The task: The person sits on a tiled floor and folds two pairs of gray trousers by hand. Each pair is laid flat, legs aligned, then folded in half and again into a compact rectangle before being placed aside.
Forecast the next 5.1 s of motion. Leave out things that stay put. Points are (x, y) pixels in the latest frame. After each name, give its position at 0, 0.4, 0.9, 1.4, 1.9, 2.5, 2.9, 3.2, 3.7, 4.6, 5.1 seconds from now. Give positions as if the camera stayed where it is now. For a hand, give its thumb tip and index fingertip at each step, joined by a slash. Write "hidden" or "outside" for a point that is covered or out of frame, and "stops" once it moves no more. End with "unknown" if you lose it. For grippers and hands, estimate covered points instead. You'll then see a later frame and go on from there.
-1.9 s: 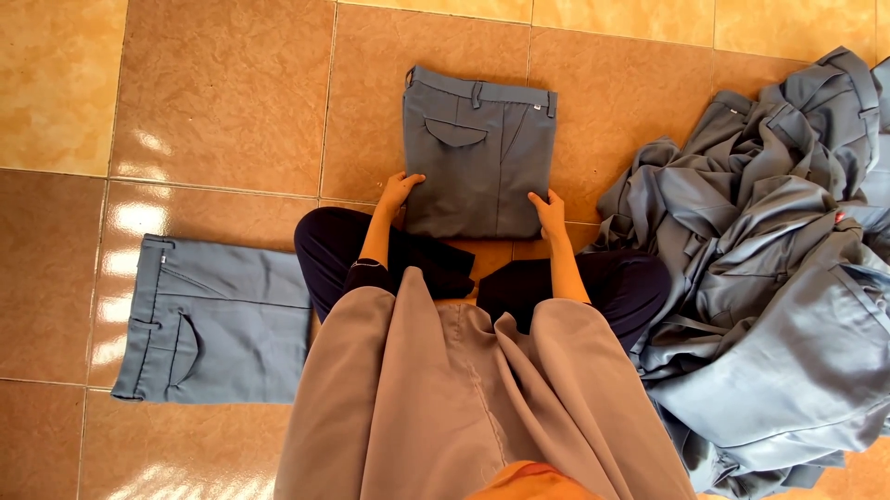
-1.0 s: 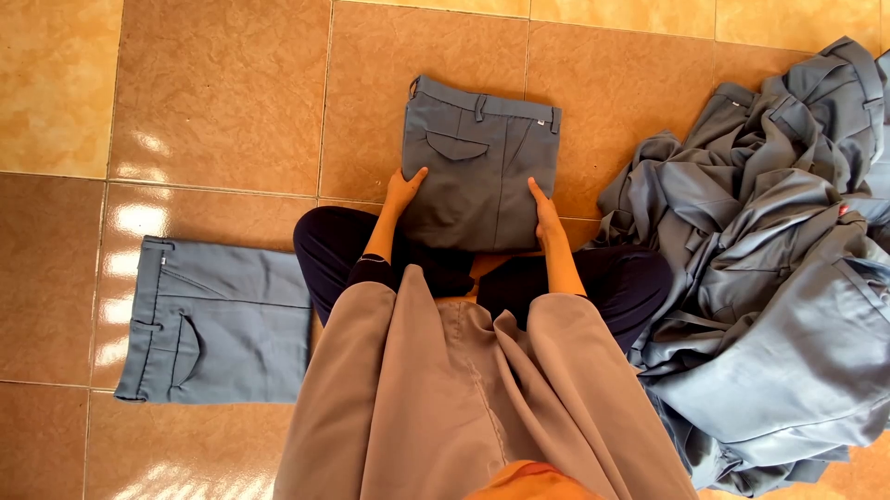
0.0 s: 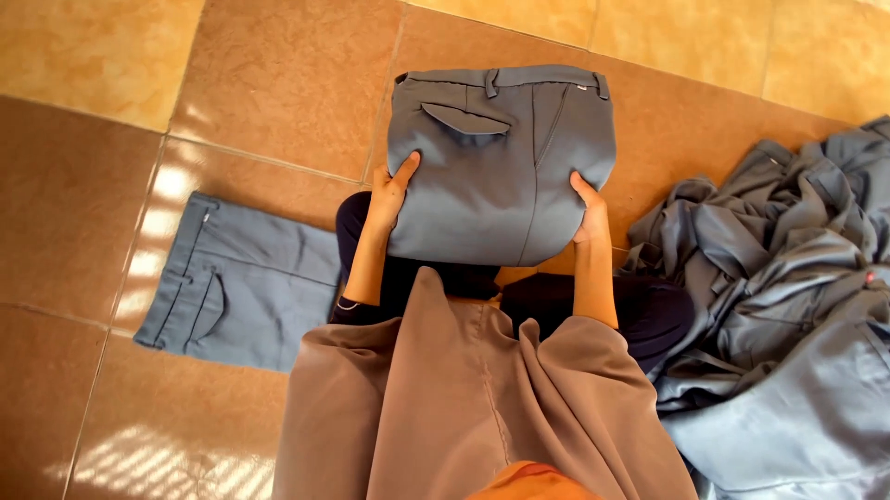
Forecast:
folded gray trousers with flap pocket: (498, 164) (400, 164) (252, 233) (245, 297) (264, 292) (271, 282) (266, 281) (260, 286) (263, 265) stops
left hand: (422, 144)/(411, 176) (261, 199)/(269, 240) (125, 371)/(156, 391) (210, 381)/(216, 385) (233, 367)/(231, 366) (203, 352)/(216, 353) (171, 342)/(178, 335) (188, 349)/(166, 368) (252, 304)/(212, 308) (262, 292)/(225, 294) (298, 199)/(250, 185)
right hand: (569, 167)/(575, 165) (479, 155)/(483, 137) (297, 200)/(289, 178) (249, 250)/(256, 245) (294, 251)/(297, 252) (324, 235)/(327, 224) (316, 241)/(311, 228) (308, 250)/(294, 224) (274, 289)/(254, 270) (271, 288)/(252, 262) (296, 192)/(287, 152)

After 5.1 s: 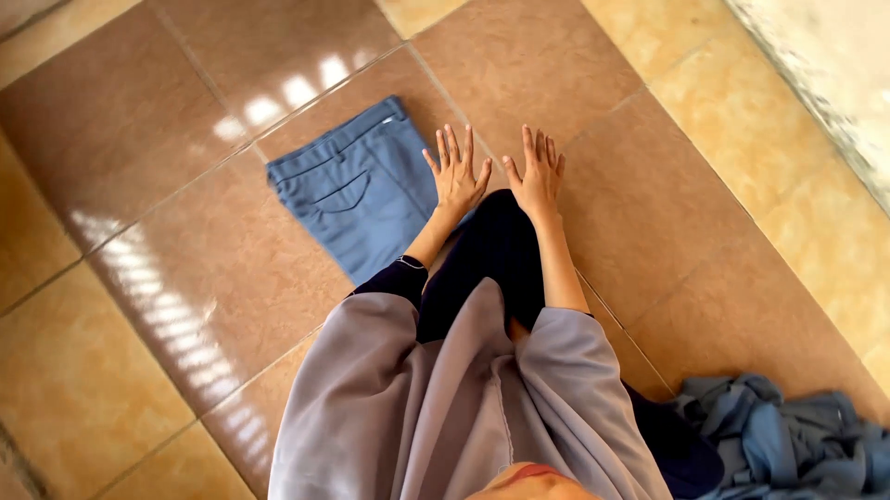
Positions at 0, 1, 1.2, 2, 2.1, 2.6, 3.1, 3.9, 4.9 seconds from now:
gray trousers with red inner label: hidden outside outside outside outside outside outside (833, 464) (702, 298)
left hand: (490, 162)/(468, 126) (734, 358)/(756, 321) (752, 431)/(785, 401) outside outside outside (750, 475)/(763, 475) (746, 366)/(746, 354) (680, 268)/(675, 244)
right hand: (506, 158)/(525, 126) (751, 380)/(801, 389) (763, 445)/(813, 467) outside outside outside outside (770, 451)/(814, 474) (616, 340)/(636, 323)

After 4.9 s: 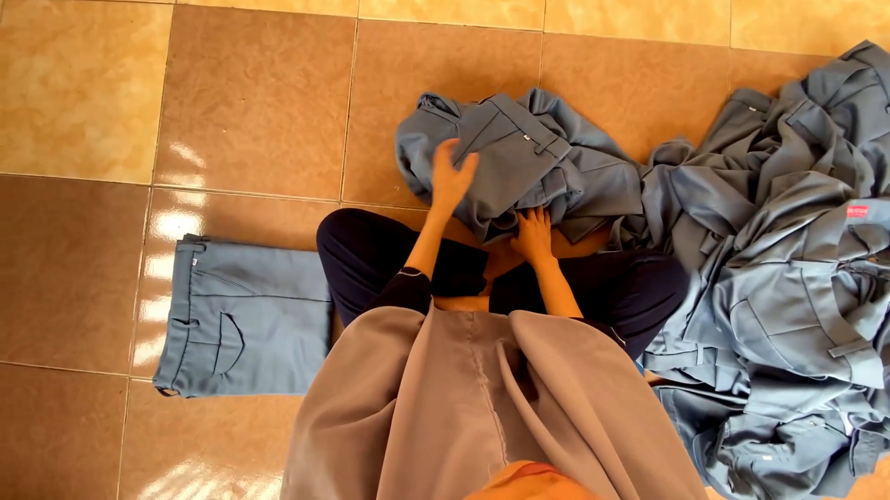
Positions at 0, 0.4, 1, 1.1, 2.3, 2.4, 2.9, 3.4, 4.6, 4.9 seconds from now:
gray trousers with red inner label: (515, 160) (519, 159) (513, 169) (511, 169) (512, 167) (513, 167) (503, 162) (495, 163) (484, 177) (481, 179)
left hand: (477, 155)/(457, 140) (516, 190)/(502, 169) (452, 205)/(449, 192) (459, 180)/(444, 174) (497, 130)/(476, 136) (475, 134)/(464, 140) (390, 99)/(396, 102) (361, 104)/(368, 101) (307, 102)/(311, 114) (295, 108)/(306, 99)
right hand: (512, 237)/(514, 210) (510, 229)/(518, 198) (533, 199)/(530, 198) (533, 201)/(529, 202) (472, 159)/(467, 132) (465, 166)/(462, 141) (493, 198)/(489, 197) (483, 219)/(498, 195) (517, 234)/(537, 209) (520, 227)/(528, 219)

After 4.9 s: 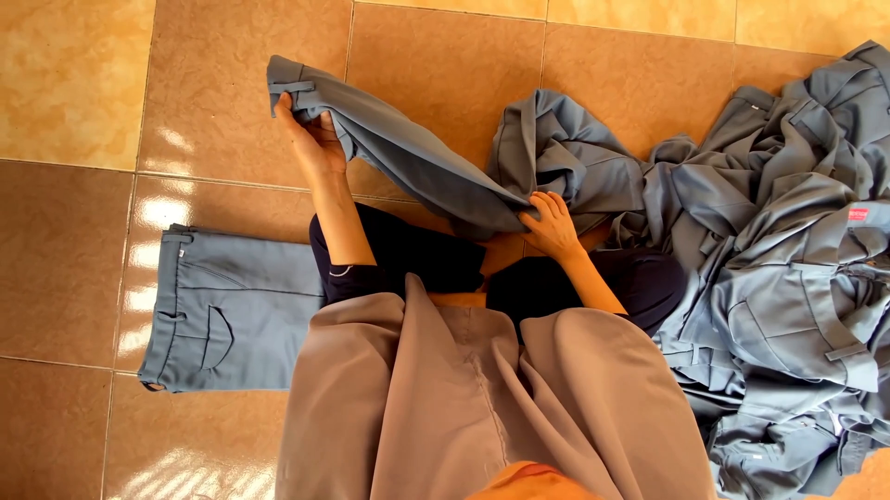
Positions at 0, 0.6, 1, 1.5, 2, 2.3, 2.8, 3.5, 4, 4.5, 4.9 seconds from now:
gray trousers with red inner label: (477, 174) (479, 165) (495, 153) (504, 92) (513, 126) (510, 125) (434, 112) (433, 115) (432, 134) stops
left hand: (284, 97)/(296, 87) (292, 98)/(303, 91) (329, 96)/(332, 99) (311, 125)/(311, 114) (458, 180)/(446, 156) (463, 197)/(455, 173) (341, 158)/(339, 155) (417, 181)/(424, 152) (358, 128)/(364, 116) (364, 138)/(369, 121) (355, 138)/(356, 116)
right hand: (515, 223)/(523, 215) (548, 200)/(545, 193) (616, 141)/(612, 138) (613, 164)/(614, 165) (545, 195)/(545, 192) (538, 196)/(540, 191) (530, 199)/(542, 187) (569, 161)/(568, 155) (543, 192)/(539, 184) (573, 133)/(578, 133) (589, 164)/(591, 156)

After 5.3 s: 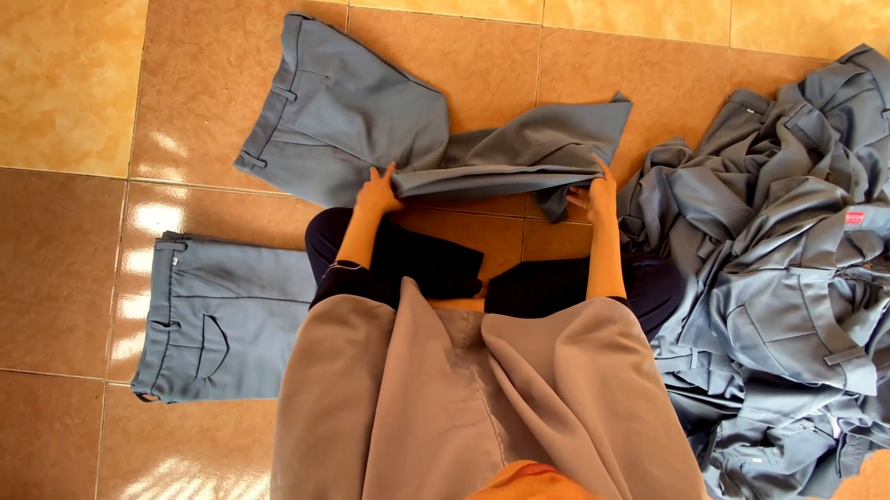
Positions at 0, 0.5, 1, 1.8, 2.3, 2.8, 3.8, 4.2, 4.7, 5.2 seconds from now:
gray trousers with red inner label: (438, 146) (457, 137) (390, 142) (364, 141) (368, 140) (369, 142) (392, 147) (405, 149) (396, 150) (412, 144)
left hand: (403, 208)/(394, 163) (380, 166)/(370, 147) (376, 181)/(379, 139) (373, 186)/(361, 143) (406, 202)/(402, 184) (415, 198)/(409, 193) (406, 177)/(374, 155) (421, 189)/(393, 158) (409, 190)/(370, 159) (410, 170)/(393, 157)
right hand: (599, 177)/(594, 154) (611, 162)/(603, 135) (559, 213)/(555, 192) (547, 217)/(552, 186) (555, 207)/(565, 199) (580, 197)/(582, 202) (647, 162)/(657, 159) (622, 178)/(636, 162) (552, 209)/(549, 199) (572, 183)/(576, 181)

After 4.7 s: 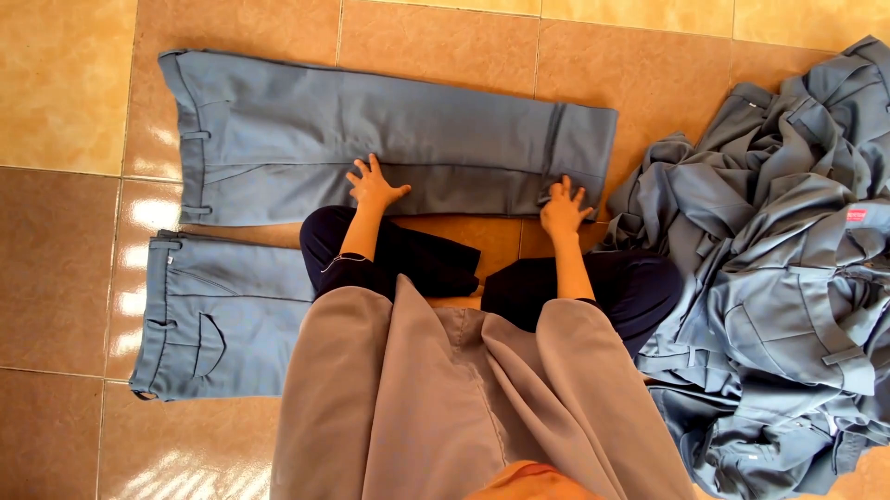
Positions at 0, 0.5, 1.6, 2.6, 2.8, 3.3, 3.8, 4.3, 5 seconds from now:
gray trousers with red inner label: (396, 146) (413, 140) (368, 141) (421, 136) (428, 138) (433, 134) (531, 151) (495, 149) (495, 146)
left hand: (410, 187)/(370, 155) (411, 166)/(394, 153) (382, 163)/(370, 151) (415, 178)/(392, 145) (402, 174)/(365, 152) (412, 176)/(373, 150) (417, 176)/(397, 152) (384, 164)/(373, 160) (392, 165)/(368, 164)
right hand: (555, 206)/(551, 196) (576, 180)/(580, 179) (465, 189)/(469, 172) (584, 187)/(591, 193) (582, 194)/(587, 206) (575, 188)/(580, 195) (672, 170)/(685, 161) (541, 208)/(526, 188) (537, 211)/(533, 183)

